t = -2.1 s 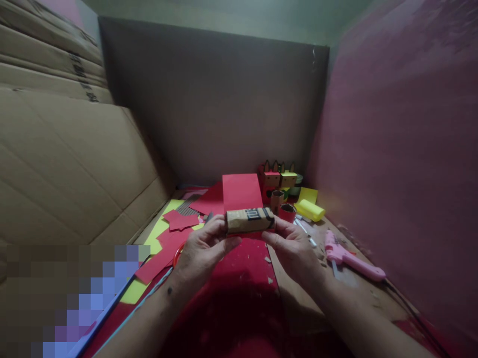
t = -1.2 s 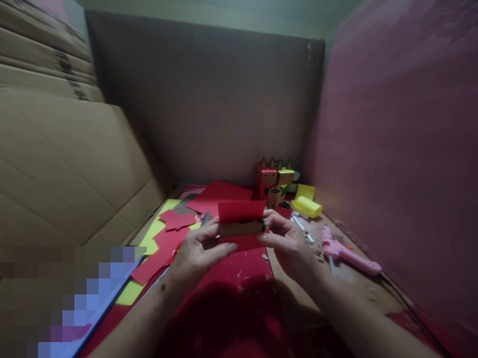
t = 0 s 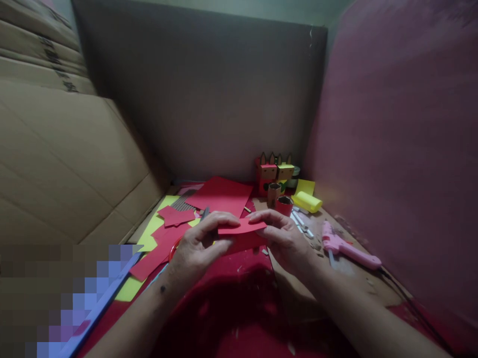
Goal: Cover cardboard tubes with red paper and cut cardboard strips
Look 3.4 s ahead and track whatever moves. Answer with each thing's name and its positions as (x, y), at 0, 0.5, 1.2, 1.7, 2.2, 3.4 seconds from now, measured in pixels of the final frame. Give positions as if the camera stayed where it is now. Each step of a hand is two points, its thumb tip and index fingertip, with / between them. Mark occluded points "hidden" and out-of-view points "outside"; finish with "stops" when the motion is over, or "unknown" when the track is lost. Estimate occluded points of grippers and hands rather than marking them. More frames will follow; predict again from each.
left hand: (232, 238)/(239, 228) (231, 231)/(234, 222) (231, 231)/(236, 220) (233, 230)/(237, 220) (234, 229)/(239, 220) (245, 240)/(239, 223)
right hand: (258, 231)/(257, 223) (255, 236)/(250, 215) (252, 230)/(253, 196) (252, 231)/(247, 213) (253, 227)/(249, 217) (256, 226)/(253, 217)

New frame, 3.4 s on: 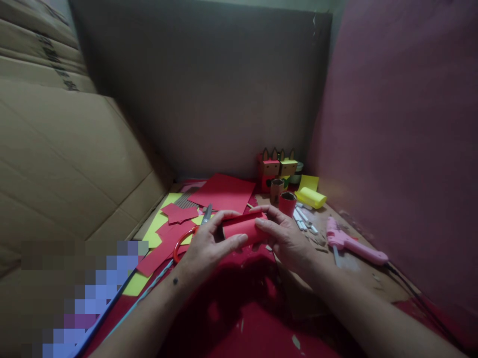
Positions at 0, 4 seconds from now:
pink hot glue gun: (352, 245) (283, 260)
left hand: (248, 236)/(242, 219) (249, 246)/(249, 226)
right hand: (259, 222)/(256, 213) (280, 272)/(264, 239)

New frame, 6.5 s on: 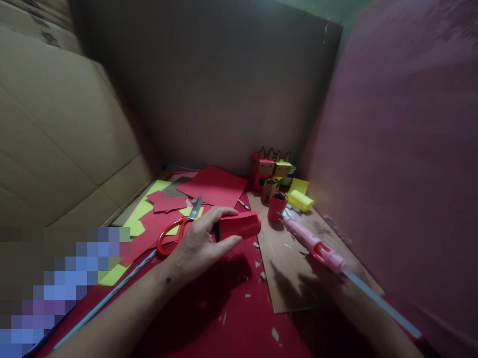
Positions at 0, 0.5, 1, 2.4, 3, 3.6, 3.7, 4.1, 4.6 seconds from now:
cardboard tube with red paper wrap: (238, 227) (241, 227) (246, 231) (253, 242) (255, 238) (243, 232) (240, 223) (247, 219) (242, 224)
pink hot glue gun: (318, 250) (330, 239) (340, 248) stops
left hand: (238, 235)/(238, 216) (245, 236)/(239, 216) (248, 239)/(243, 218) (248, 250)/(254, 229) (244, 243)/(245, 213) (239, 225)/(234, 233) (236, 220)/(232, 227) (237, 235)/(243, 218) (240, 229)/(241, 220)
right hand: (314, 254)/(301, 232) (330, 241)/(323, 225) (266, 230)/(257, 210) (273, 231)/(265, 228) (276, 234)/(260, 229) (279, 229)/(276, 207) (278, 221)/(272, 213) (248, 229)/(245, 216) (247, 237)/(242, 222)

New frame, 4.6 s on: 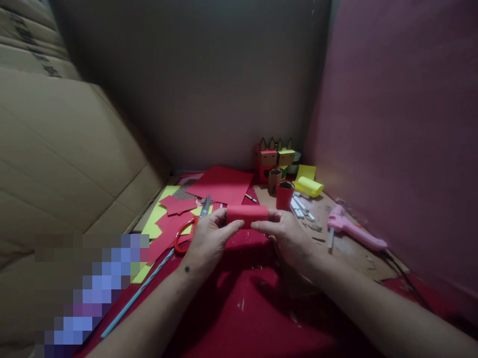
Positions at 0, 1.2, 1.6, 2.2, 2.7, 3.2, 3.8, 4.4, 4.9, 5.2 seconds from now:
left hand: (246, 221)/(246, 212) (244, 219)/(243, 218) (248, 221)/(245, 213) (247, 222)/(244, 213) (247, 224)/(243, 214) (241, 216)/(239, 214) (244, 230)/(245, 213) (244, 223)/(237, 217) (226, 204)/(230, 212) (217, 201)/(224, 205)
right hand: (252, 228)/(247, 215) (258, 230)/(250, 211) (254, 225)/(246, 213) (251, 237)/(244, 212) (252, 227)/(245, 218) (260, 227)/(249, 214) (257, 225)/(252, 216) (255, 226)/(250, 219) (263, 224)/(264, 223) (266, 220)/(269, 221)

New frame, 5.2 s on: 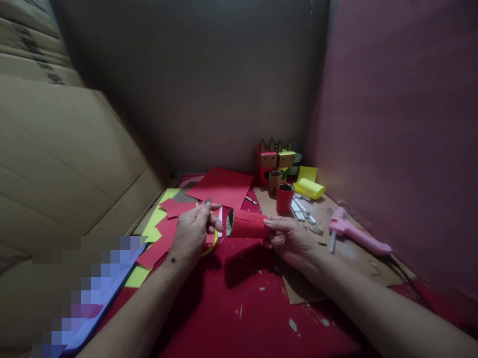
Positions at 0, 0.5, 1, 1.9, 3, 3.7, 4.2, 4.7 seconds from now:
cardboard tube with red paper wrap: (248, 225) (246, 228) (248, 235) (254, 240) (256, 241) (253, 234) (248, 231) (248, 229)
left hand: (215, 204)/(223, 208) (252, 245)/(249, 207) (258, 248)/(257, 220) (250, 242)/(252, 247) (249, 247)/(254, 250) (245, 244)/(247, 220) (251, 244)/(252, 221) (240, 244)/(247, 231)
right hand: (265, 223)/(267, 224) (261, 228)/(261, 227) (255, 246)/(248, 212) (246, 263)/(244, 217) (241, 265)/(253, 240) (245, 260)/(244, 215) (251, 247)/(243, 223) (248, 243)/(252, 203)

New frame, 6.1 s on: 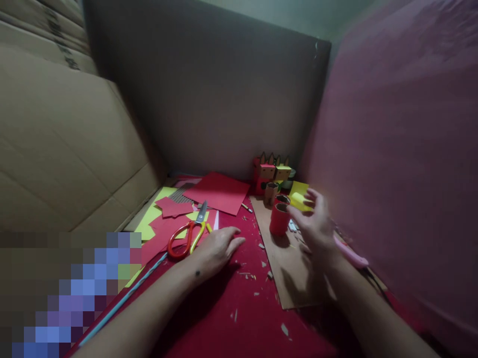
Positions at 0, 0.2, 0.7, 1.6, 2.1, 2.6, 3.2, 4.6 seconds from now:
bare brown cardboard tube: (271, 194) (271, 194) (269, 191) (267, 201) (266, 206) (240, 238) (242, 241) (246, 255)
large red paper sheet: (219, 192) (219, 192) (219, 192) (219, 192) (219, 192) (219, 192) (219, 192) (221, 179)
left hand: (243, 238)/(242, 237) (238, 231)/(239, 236) (233, 242)/(239, 232) (238, 238)/(239, 232) (237, 230)/(240, 231) (223, 215)/(229, 222) (233, 224)/(237, 236) (226, 190)/(222, 186)
right hand: (288, 205)/(302, 188) (282, 184)/(282, 180) (270, 190)/(274, 193) (264, 179)/(271, 194) (263, 198)/(269, 199) (251, 235)/(248, 239) (247, 242)/(249, 244) (252, 244)/(251, 248)

